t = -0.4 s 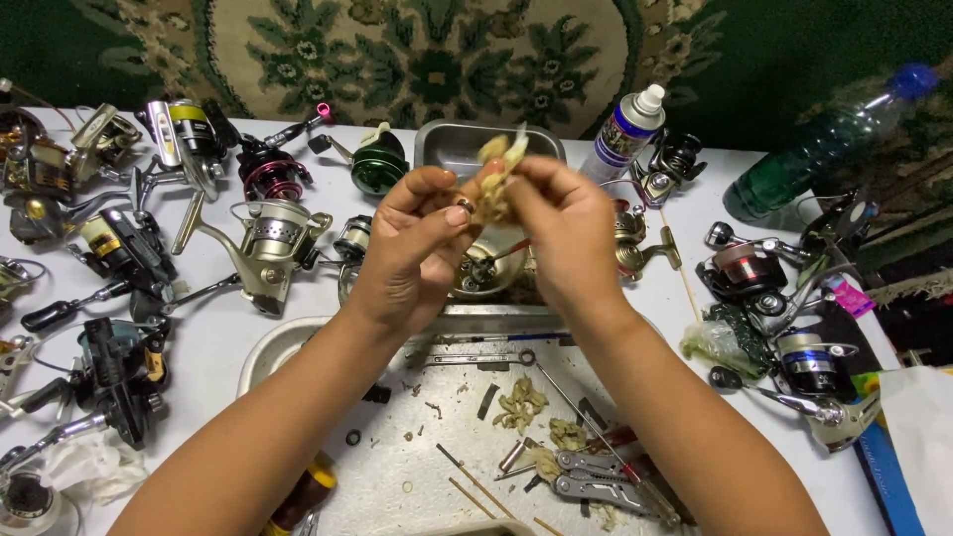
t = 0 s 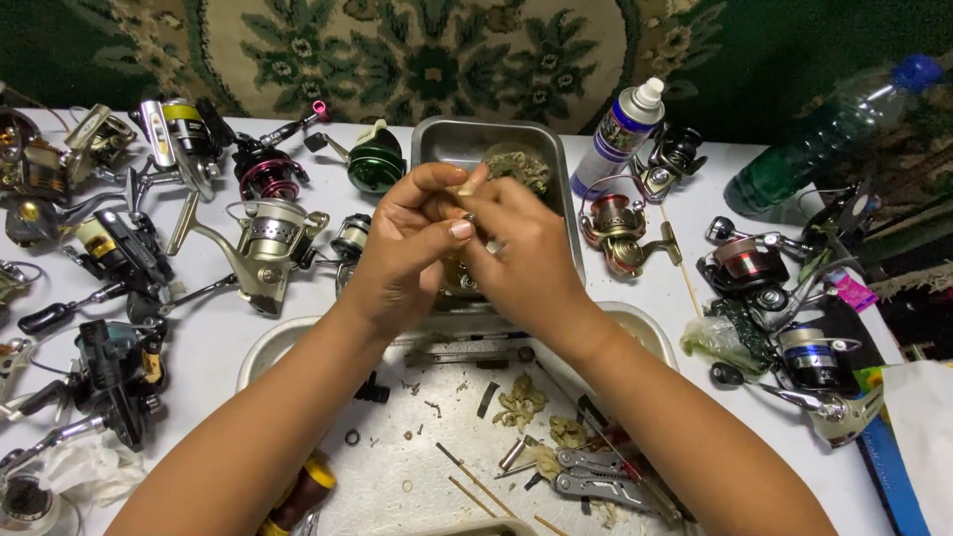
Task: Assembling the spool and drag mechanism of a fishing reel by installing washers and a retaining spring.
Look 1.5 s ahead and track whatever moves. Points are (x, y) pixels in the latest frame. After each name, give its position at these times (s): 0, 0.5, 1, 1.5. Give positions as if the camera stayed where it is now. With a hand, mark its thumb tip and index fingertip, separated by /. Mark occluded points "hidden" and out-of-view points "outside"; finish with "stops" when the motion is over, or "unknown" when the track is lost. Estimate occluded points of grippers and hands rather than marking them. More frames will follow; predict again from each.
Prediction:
crumpled stained tissue: (472, 188) (480, 168) (490, 146) (486, 202)
small metal ring part: (466, 220) (486, 250) (489, 266) (466, 277)
left hand: (472, 228)/(462, 176) (487, 259)/(489, 193) (489, 273)/(488, 149) (465, 279)/(470, 122)
right hand: (454, 225)/(446, 206) (471, 232)/(468, 227) (509, 149)/(500, 133) (510, 207)/(492, 202)

